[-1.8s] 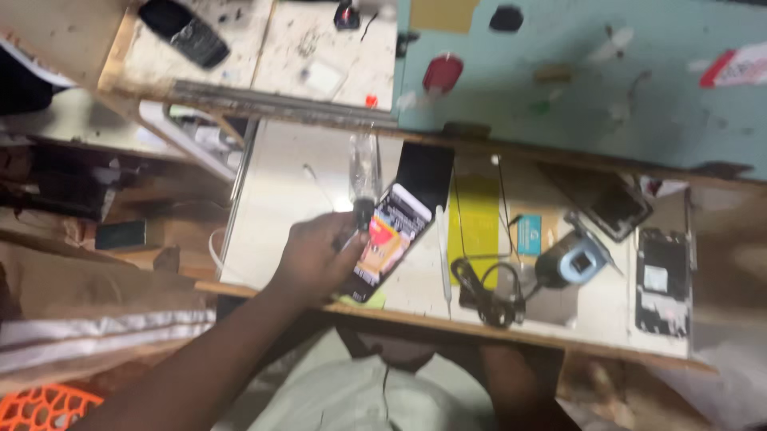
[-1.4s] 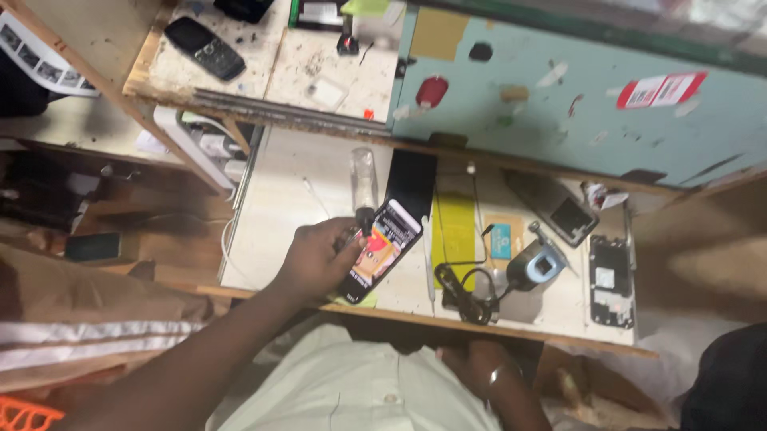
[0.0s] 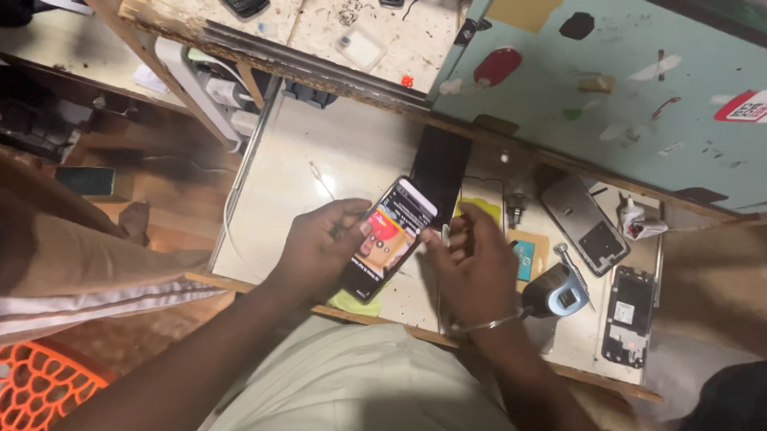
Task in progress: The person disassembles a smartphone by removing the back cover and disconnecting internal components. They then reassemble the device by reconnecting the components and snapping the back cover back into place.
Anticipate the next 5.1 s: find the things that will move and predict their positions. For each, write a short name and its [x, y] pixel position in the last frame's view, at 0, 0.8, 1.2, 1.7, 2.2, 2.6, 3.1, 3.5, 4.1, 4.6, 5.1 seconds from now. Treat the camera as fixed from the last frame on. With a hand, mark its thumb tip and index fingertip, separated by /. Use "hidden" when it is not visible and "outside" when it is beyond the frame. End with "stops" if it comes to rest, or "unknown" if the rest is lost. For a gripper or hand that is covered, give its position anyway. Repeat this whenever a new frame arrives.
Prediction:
smartphone body: [388, 239] [398, 228] [373, 239] [342, 231] [344, 230] [349, 229] [355, 222] [362, 208] [371, 197] [374, 208] [376, 214]
dark phone back cover: hidden hidden [373, 239] [342, 231] [344, 230] [349, 229] [355, 222] [365, 207] [374, 196] [377, 208] [380, 214]
SIM card tray: hidden hidden hidden [405, 229] [395, 219] [395, 214] [398, 213] [416, 200] stops
black phone screen panel: [440, 168] [440, 168] [440, 168] [440, 168] [440, 168] [440, 168] [469, 178] stops
left hand: [367, 229]/[374, 212] [399, 254]/[405, 224] [327, 169]/[387, 243] [320, 180]/[370, 190] [307, 169]/[368, 191] [317, 163]/[373, 191] [316, 154]/[373, 181] [325, 148]/[371, 179] [376, 236]/[366, 156] [372, 244]/[382, 164] [370, 249]/[389, 180]
right hand: [430, 234]/[464, 203] [423, 233]/[440, 189] [421, 243]/[420, 233] [417, 248]/[418, 241] [393, 225]/[398, 221] [402, 211]/[404, 204] [398, 222]/[407, 217] [360, 244]/[388, 203] [378, 262]/[389, 223] [382, 268]/[393, 228] [373, 276]/[395, 228]

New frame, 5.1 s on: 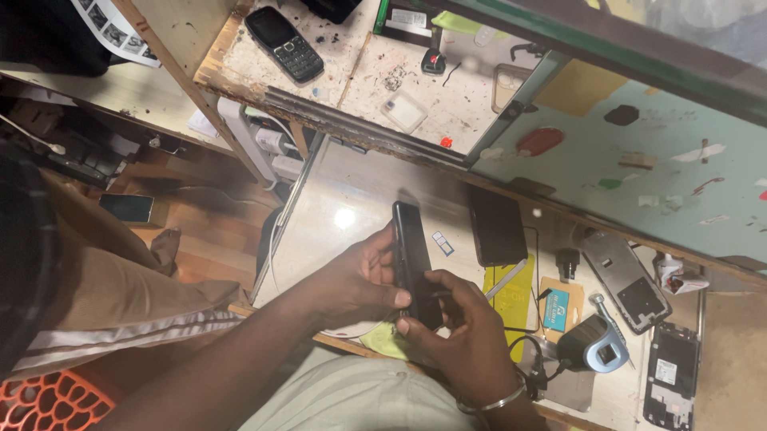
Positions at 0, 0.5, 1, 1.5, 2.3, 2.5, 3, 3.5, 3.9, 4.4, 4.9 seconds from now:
smartphone body: [410, 263] [409, 267] [401, 265] [411, 265] [402, 280] [400, 288] [398, 291] [396, 293] [398, 295] [393, 300] [416, 292]
dark phone back cover: [413, 263] [412, 267] [403, 265] [413, 265] [402, 280] [400, 288] [398, 291] [396, 293] [398, 295] [393, 300] [416, 292]
small flex cable with white tab: [491, 153] [491, 153] [491, 153] [491, 153] [491, 153] [491, 153] [491, 153] [501, 174] [509, 191] [518, 210] [458, 273]
left hand: [406, 301]/[424, 230] [415, 286]/[424, 237] [408, 257]/[383, 219] [415, 261]/[387, 214] [402, 266]/[424, 248] [397, 271]/[427, 265] [395, 272]/[425, 269] [392, 273]/[420, 272] [392, 275]/[422, 272] [393, 281]/[420, 271] [416, 271]/[446, 257]
right hand: [402, 327]/[425, 278] [392, 332]/[423, 276] [410, 329]/[406, 282] [419, 327]/[412, 280] [502, 264]/[525, 243] [649, 207]/[688, 187] [669, 171]/[691, 162] [467, 179]/[485, 176] [467, 168]/[483, 177] [515, 220]/[520, 225] [460, 290]/[473, 275]

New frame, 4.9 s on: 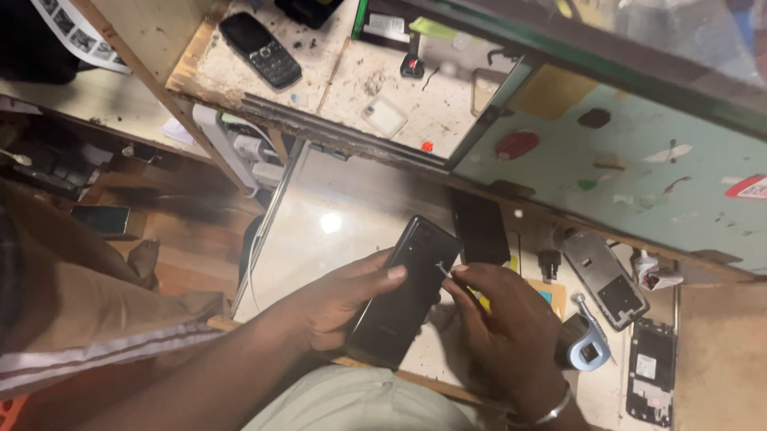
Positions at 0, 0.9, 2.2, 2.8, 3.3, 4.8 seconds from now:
smartphone body: [403, 291] [394, 294] [378, 275] [413, 275] [414, 273] [403, 263]
dark phone back cover: [403, 291] [394, 294] [378, 275] [415, 278] [415, 275] [406, 263]
small flex cable with white tab: [445, 271] [416, 283] [467, 265] [436, 273] [429, 269] [406, 223]
left hand: [402, 270]/[431, 254] [411, 277]/[403, 289] [364, 235]/[404, 235] [408, 291]/[426, 247] [410, 293]/[424, 244] [409, 270]/[402, 215]
right hand: [447, 287]/[459, 272] [419, 293]/[446, 277] [481, 272]/[472, 271] [444, 279]/[444, 278] [434, 273]/[434, 269] [397, 331]/[398, 292]

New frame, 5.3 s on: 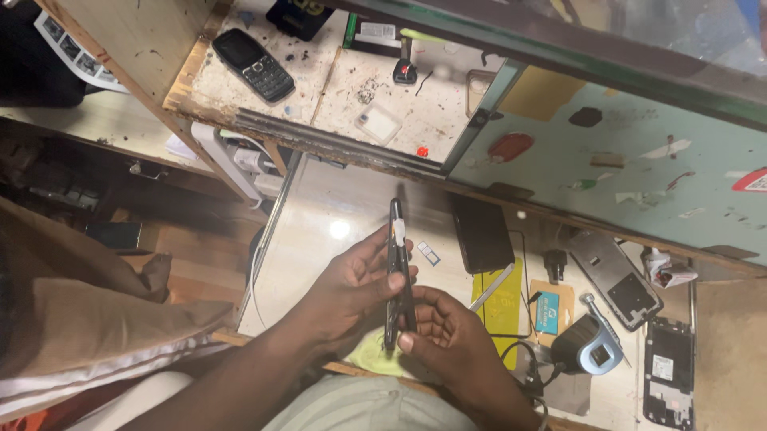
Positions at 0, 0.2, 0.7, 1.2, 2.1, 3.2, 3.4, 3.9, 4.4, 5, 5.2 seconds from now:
smartphone body: [395, 275] [395, 283] [413, 273] [414, 270] [381, 270] [381, 247] stops
dark phone back cover: [404, 275] [403, 282] [419, 291] [420, 295] [419, 307] [422, 295] [417, 275] [400, 273] [400, 276] [424, 291] [431, 293]
small flex cable with white tab: [399, 231] [405, 243] [437, 281] hidden hidden hidden hidden hidden hidden hidden hidden
left hand: [401, 282]/[403, 228] [400, 292]/[401, 234] [409, 322]/[397, 234] [397, 313]/[399, 229] [372, 266]/[398, 253] [412, 298]/[417, 296] [408, 281]/[416, 270] [408, 296]/[412, 260] [399, 302]/[420, 280] [418, 340]/[425, 253] [423, 346]/[430, 258]
right hand: [401, 343]/[402, 298] [403, 346]/[399, 301] [452, 255]/[435, 239] [450, 260]/[437, 244] [462, 262]/[452, 248] [473, 254]/[465, 233] [461, 265]/[468, 240] [413, 300]/[410, 283] [410, 297]/[425, 288] [436, 264]/[438, 253] [431, 263]/[438, 258]

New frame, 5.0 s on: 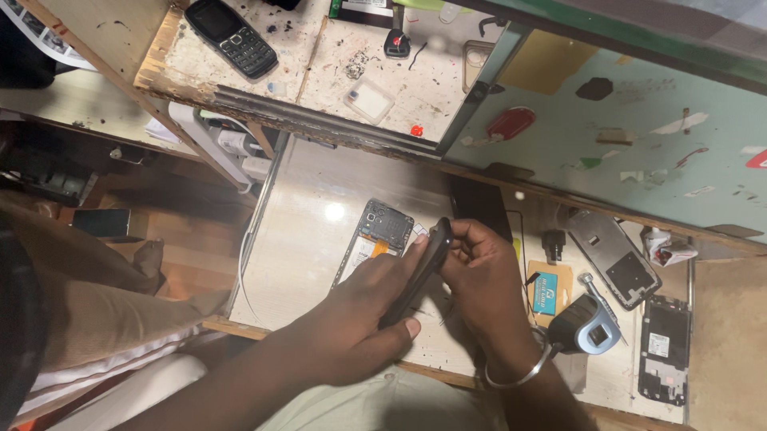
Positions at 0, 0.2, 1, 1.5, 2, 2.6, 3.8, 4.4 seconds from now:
smartphone body: [374, 245] [374, 245] [374, 245] [374, 245] [374, 245] [374, 245] [320, 270] [342, 283]
dark phone back cover: [417, 278] [423, 279] [391, 265] [395, 261] [349, 246] [304, 231] [292, 213] [292, 213]
left hand: [410, 331]/[417, 238] [414, 336]/[423, 244] [391, 294]/[413, 250] [398, 301]/[415, 234] [352, 269]/[367, 240] [299, 236]/[301, 200] [346, 244]/[339, 241] [351, 247]/[344, 238]
right hand: [430, 249]/[432, 237] [425, 247]/[431, 242] [409, 264]/[414, 242] [414, 255]/[415, 247] [376, 243]/[377, 234] [366, 233]/[351, 216] [364, 276]/[371, 198] [384, 269]/[404, 250]

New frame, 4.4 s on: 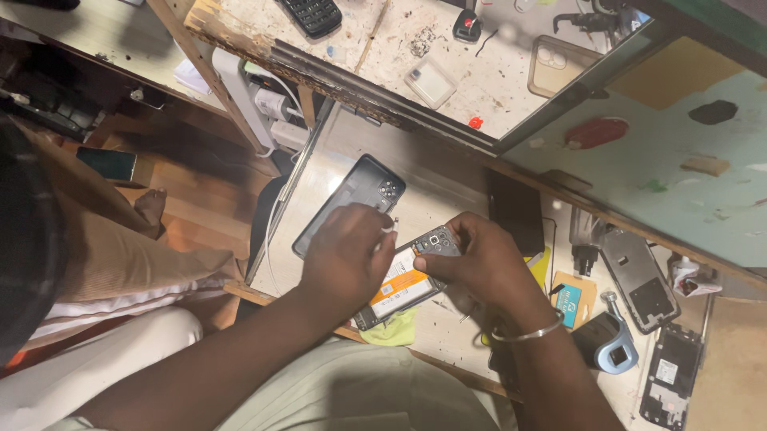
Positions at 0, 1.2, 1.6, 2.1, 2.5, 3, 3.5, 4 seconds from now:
smartphone body: [405, 278] [390, 267] [392, 253] stops
left hand: [393, 238]/[388, 227] [381, 229]/[378, 225] [384, 239]/[382, 230] [391, 245]/[386, 239] [400, 281]/[391, 235] [403, 289]/[391, 230] stops
right hand: [419, 264]/[440, 247] [401, 246]/[412, 232] [407, 236]/[401, 216] [401, 232]/[406, 220] [403, 229]/[408, 216] [403, 229]/[406, 216] [407, 235]/[407, 216] [408, 228]/[410, 216]

